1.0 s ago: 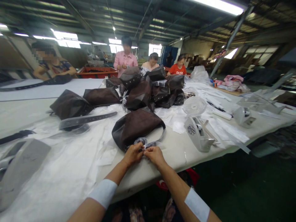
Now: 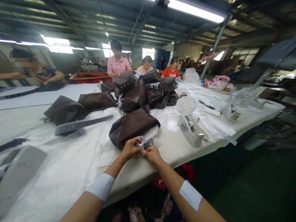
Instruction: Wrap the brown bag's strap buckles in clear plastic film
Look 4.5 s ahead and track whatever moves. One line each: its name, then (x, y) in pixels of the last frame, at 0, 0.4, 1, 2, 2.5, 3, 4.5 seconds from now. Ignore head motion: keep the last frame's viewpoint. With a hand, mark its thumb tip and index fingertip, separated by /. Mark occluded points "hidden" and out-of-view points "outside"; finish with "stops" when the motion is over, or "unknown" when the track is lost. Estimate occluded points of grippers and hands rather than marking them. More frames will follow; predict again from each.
brown bag with coiled, wrapped strap: (134, 128) (134, 128) (134, 123) (131, 125) (131, 128) (131, 130) (142, 71)
left hand: (141, 149)/(141, 144) (142, 147)/(142, 141) (134, 130)/(132, 133) (140, 134)/(137, 136) unknown
right hand: (143, 152)/(144, 154) (143, 151)/(142, 150) (137, 136)/(135, 134) (137, 138)/(135, 140) unknown

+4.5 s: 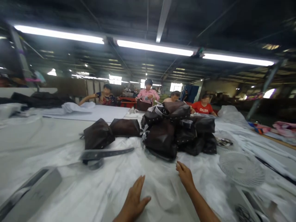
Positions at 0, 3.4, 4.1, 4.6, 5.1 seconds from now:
brown bag with buckle strap: (125, 128) (162, 124) (138, 182) (138, 186) (125, 176)
left hand: (147, 199)/(145, 180) (169, 158)/(174, 153) outside outside unknown
right hand: (178, 165)/(177, 162) (224, 150)/(195, 143) (170, 200)/(170, 186) (169, 212)/(168, 205) (160, 213)/(158, 206)

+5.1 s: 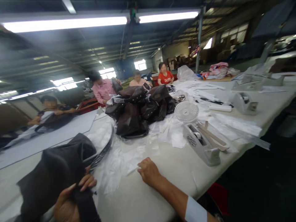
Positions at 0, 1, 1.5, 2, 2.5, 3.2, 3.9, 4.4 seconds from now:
brown bag with buckle strap: (95, 174) (64, 175) (93, 166) (96, 167) stops
small clear plastic sleeve: hidden hidden hidden hidden (160, 171) (166, 167) (156, 181) (154, 179)
right hand: (136, 174)/(134, 172) (151, 147)/(149, 144) (176, 148)/(175, 144) (178, 151)/(179, 153) (165, 168)/(169, 168) (165, 156)/(166, 155) (179, 152)/(178, 150) (170, 184)/(166, 178)

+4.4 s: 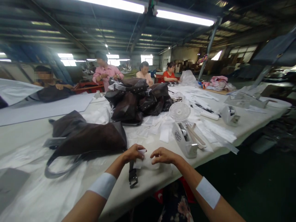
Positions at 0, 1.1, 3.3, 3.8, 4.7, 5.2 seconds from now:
small clear plastic sleeve: (139, 158) (161, 167) (139, 128) (134, 157) (116, 180) (81, 196)
clear plastic film piece: hidden (177, 178) (195, 173) (146, 160) (137, 163) (95, 202)
left hand: (144, 158)/(147, 153) (164, 174)/(163, 170) (148, 129)/(143, 132) (141, 154)/(139, 157) (116, 166)/(117, 165) (92, 199)/(97, 176)
right hand: (152, 164)/(149, 160) (170, 172)/(172, 175) (195, 164)/(194, 169) (148, 154)/(149, 154) (137, 154)/(141, 153) (80, 196)/(82, 188)

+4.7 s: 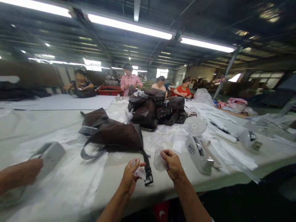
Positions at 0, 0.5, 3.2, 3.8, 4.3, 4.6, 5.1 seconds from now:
small clear plastic sleeve: (139, 171) (114, 175) hidden hidden hidden hidden hidden
clear plastic film piece: (160, 160) (124, 183) hidden hidden hidden hidden hidden
wide clear plastic sleeve: hidden hidden hidden hidden (171, 172) (172, 168) (170, 163)
left hand: (141, 159)/(139, 159) (122, 179)/(124, 164) unknown
right hand: (161, 152)/(163, 153) (115, 174)/(115, 169) (175, 149)/(174, 143) (182, 151)/(180, 155) (176, 156)/(176, 159) (176, 152)/(175, 153) (170, 150)/(170, 150)

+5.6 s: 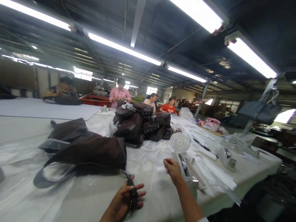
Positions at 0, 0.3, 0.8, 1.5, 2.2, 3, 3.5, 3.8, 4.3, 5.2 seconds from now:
wide clear plastic sleeve: (163, 175) (158, 196) outside outside outside outside outside outside outside outside
left hand: (133, 185)/(133, 177) (131, 189)/(133, 180) (127, 210)/(130, 203) outside outside (123, 190)/(118, 192) (120, 185)/(116, 190) (119, 213)/outside outside outside
right hand: (164, 160)/(164, 162) (161, 195)/(163, 179) outside outside outside outside outside outside outside outside

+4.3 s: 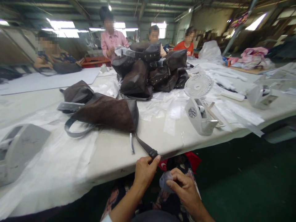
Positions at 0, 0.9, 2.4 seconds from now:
wide clear plastic sleeve: (167, 182) (170, 187) (166, 184)
left hand: (159, 156)/(156, 169) (160, 160)/(159, 158) (160, 159)/(160, 160)

